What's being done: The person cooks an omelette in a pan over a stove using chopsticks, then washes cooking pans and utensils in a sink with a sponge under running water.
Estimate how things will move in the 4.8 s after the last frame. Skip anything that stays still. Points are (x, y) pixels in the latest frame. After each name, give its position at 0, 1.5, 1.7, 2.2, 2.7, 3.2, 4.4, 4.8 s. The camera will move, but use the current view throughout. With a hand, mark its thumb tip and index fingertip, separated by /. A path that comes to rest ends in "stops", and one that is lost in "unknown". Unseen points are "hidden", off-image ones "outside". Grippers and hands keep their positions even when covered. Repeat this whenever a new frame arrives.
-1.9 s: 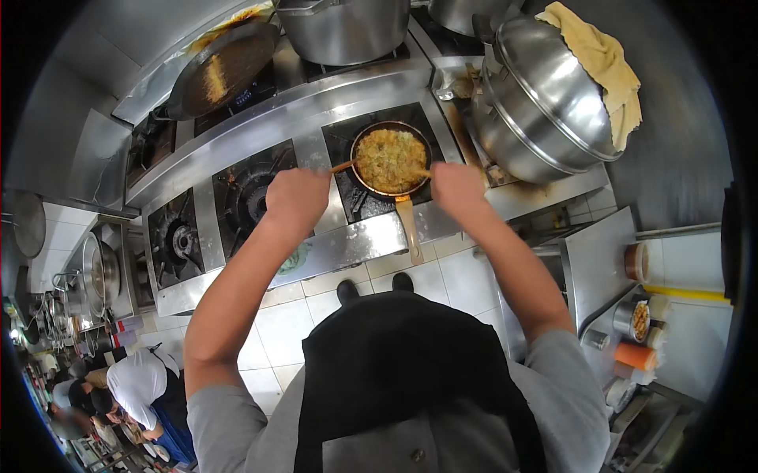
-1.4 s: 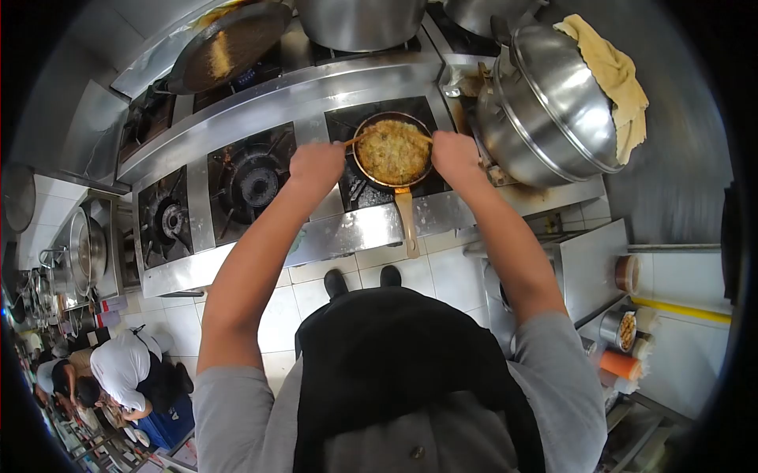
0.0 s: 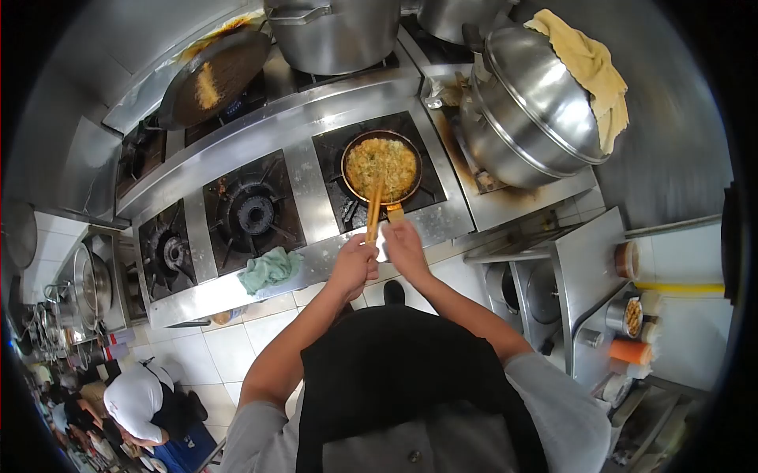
small frying pan with wooden handle: (381, 168) (391, 164) (398, 162) (390, 164) stops
wooden chopstick: (372, 215) (300, 216) (306, 220) (314, 221) (398, 208) (372, 174) (350, 206) (384, 212)
wooden chopstick: (377, 215) (305, 217) (311, 220) (319, 221) (404, 208) (435, 171) (445, 185) (420, 208)
left hand: (373, 244)/(375, 238) (306, 265)/(305, 253) (311, 274)/(308, 262) (309, 270)/(304, 255) (393, 239)/(397, 233) (353, 196)/(352, 186) (331, 229)/(332, 216) (374, 244)/(379, 239)
right hand: (384, 231)/(389, 230) (421, 236)/(417, 234) (413, 236)/(409, 233) (416, 232)/(415, 231) (396, 224)/(390, 230) (445, 193)/(447, 180) (465, 206)/(462, 198) (417, 220)/(416, 223)

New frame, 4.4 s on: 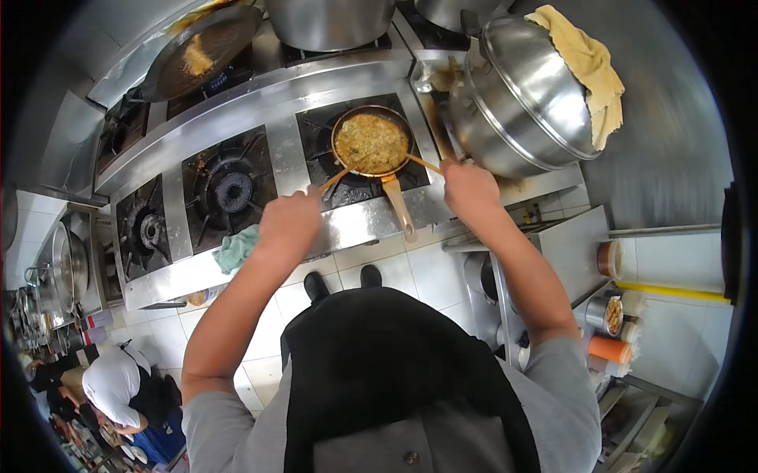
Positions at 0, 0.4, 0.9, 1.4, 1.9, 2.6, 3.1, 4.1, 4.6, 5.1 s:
wooden chopstick: (330, 182) (366, 191) (302, 195) (281, 193) (301, 195) (291, 202) (345, 194) (351, 189) (288, 206) (282, 185)
wooden chopstick: (431, 167) (403, 189) (307, 195) (287, 193) (307, 195) (296, 203) (348, 210) (357, 215) (294, 206) (287, 186)
left hand: (310, 206)/(311, 192) (353, 223)/(359, 218) (311, 244)/(313, 234) (291, 247)/(292, 237) (300, 248)/(302, 237) (275, 248)/(273, 234) (338, 231)/(345, 225) (358, 223)/(364, 221) (307, 253)/(306, 241) (300, 238)/(299, 227)
right hand: (451, 189)/(448, 181) (399, 201)/(399, 205) (389, 216)/(393, 213) (403, 212)/(402, 207) (405, 211)/(402, 210) (386, 214)/(388, 211) (350, 200)/(348, 209) (359, 201)/(356, 211) (396, 220)/(393, 217) (419, 219)/(416, 215)

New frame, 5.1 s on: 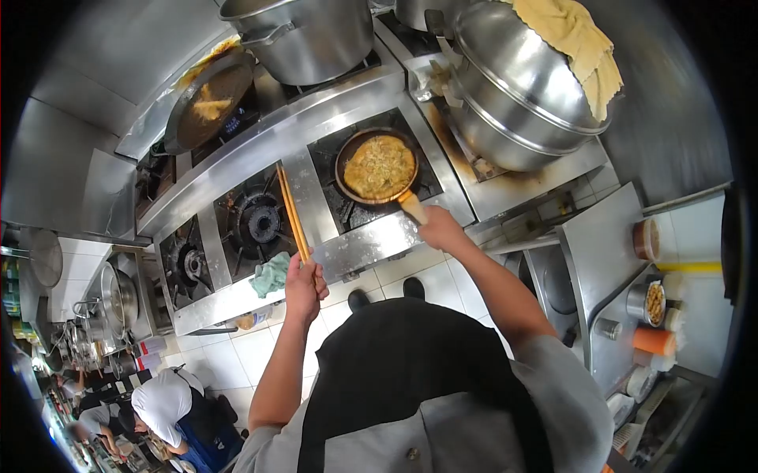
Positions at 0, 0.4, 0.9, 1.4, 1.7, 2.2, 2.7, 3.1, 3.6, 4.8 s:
wooden chopstick: (291, 216) (314, 215) (324, 229) (312, 194) (321, 173) (318, 177) (317, 186) (322, 193) (344, 199) (327, 159)
wooden chopstick: (296, 216) (319, 214) (330, 228) (396, 170) (390, 156) (379, 161) (389, 190) (386, 193) (422, 175) (406, 148)
left hand: (312, 261)/(312, 252) (314, 260)/(312, 250) (330, 258)/(330, 249) (312, 218)/(312, 208) (314, 202)/(313, 182) (312, 206)/(309, 191) (307, 211)/(307, 194) (310, 216)/(310, 205) (333, 220)/(334, 208) (327, 179)/(324, 171)
right hand: (430, 230)/(428, 225) (417, 219)/(417, 215) (408, 217)/(414, 212) (401, 175)/(404, 176) (400, 168)/(399, 160) (395, 174)/(392, 166) (403, 197)/(399, 191) (410, 203)/(409, 203) (441, 189)/(438, 186) (420, 162)/(420, 157)

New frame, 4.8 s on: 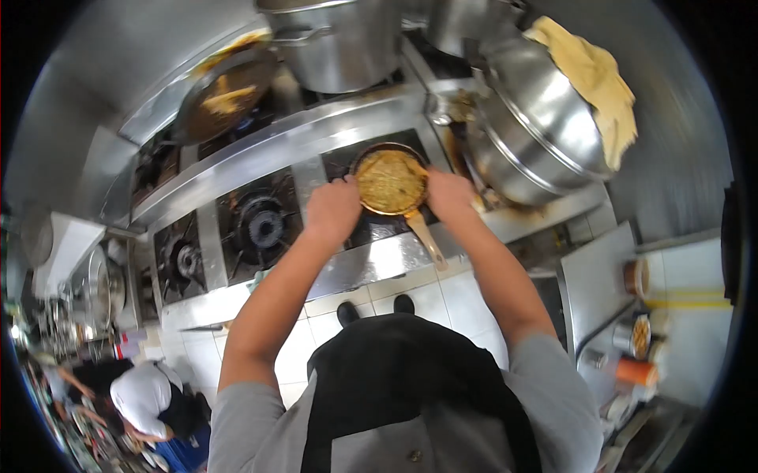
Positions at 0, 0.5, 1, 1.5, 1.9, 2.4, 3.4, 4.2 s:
wooden chopstick: (352, 176) (318, 225) (96, 312) (93, 346) (118, 370) (98, 306) (100, 297) (100, 297)
wooden chopstick: (425, 173) (326, 221) (98, 309) (94, 343) (120, 368) (101, 304) (102, 296) (102, 296)
wire mesh strainer: hidden (105, 286) (105, 286) (105, 286) (95, 288) (108, 216) (211, 111) (203, 105)
left hand: (347, 195)/(344, 187) (318, 283)/(323, 266) (100, 335)/(99, 332) (100, 365)/(100, 363) (129, 390)/(125, 387) (101, 326)/(92, 324) (272, 405)/(275, 402) (276, 341)/(277, 340)
right hand: (438, 188)/(437, 183) (315, 257)/(318, 265) (270, 333)/(279, 330) (145, 347)/(154, 347) (111, 330)/(111, 328) (149, 297)/(149, 295) (228, 126)/(231, 123) (224, 133)/(222, 133)

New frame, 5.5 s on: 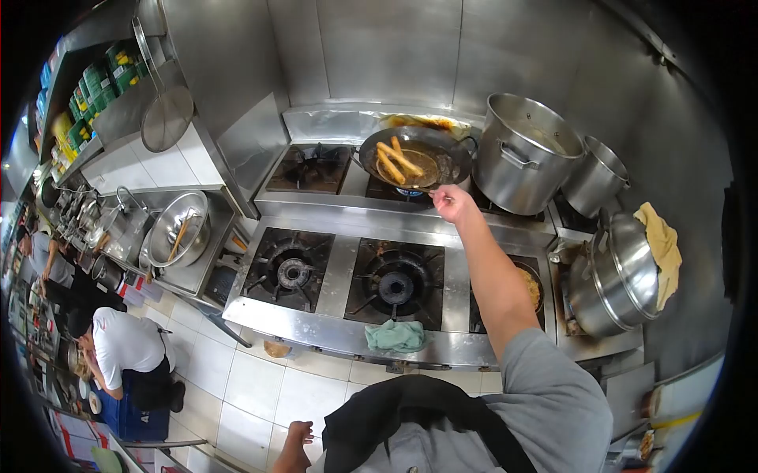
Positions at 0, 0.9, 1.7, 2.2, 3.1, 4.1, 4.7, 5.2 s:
small frying pan with wooden handle: (529, 291) (529, 291) (510, 296) (523, 291) (518, 292) (526, 290) stops
omelette: (529, 291) (529, 291) (509, 294) (528, 291) (518, 292) (526, 290) stops
left hand: (314, 422)/(314, 427) (318, 401)/(319, 400) (397, 429)/(395, 428) (409, 412)/(404, 412) (426, 406)/(421, 406) (443, 369)/(445, 368) stops
right hand: (436, 188)/(430, 190) (433, 410)/(435, 412) (528, 353)/(526, 351) (545, 350)/(542, 345) (541, 351)/(539, 352) (528, 344)/(529, 344) stops

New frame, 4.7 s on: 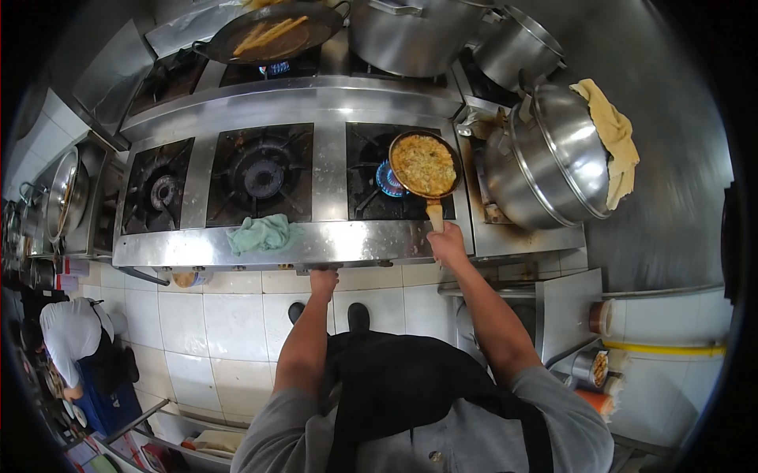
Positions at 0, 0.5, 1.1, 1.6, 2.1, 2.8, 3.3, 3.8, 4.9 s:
small frying pan with wooden handle: (424, 164) (422, 163) (414, 164) (407, 163) (406, 164) (406, 164) (406, 164) (406, 164) hidden
omelette: (423, 164) (421, 163) (418, 167) (405, 163) (403, 163) (403, 163) (403, 163) hidden hidden
green cloth: (262, 235) (262, 235) (262, 235) (262, 235) (307, 212) (441, 243) (237, 300) outside outside
left hand: (336, 267)/(336, 267) (335, 268)/(335, 266) (275, 347)/(271, 343) (301, 307)/(296, 303) (293, 213)/(306, 206) (239, 329)/(238, 321) (212, 312)/(232, 310) outside outside
right hand: (432, 234)/(432, 234) (431, 232)/(432, 232) (451, 238)/(450, 236) (429, 232)/(432, 229) (294, 218)/(295, 208) (418, 253)/(429, 240) (234, 340)/(229, 329) (258, 369)/(250, 359) (156, 405)/(159, 397)

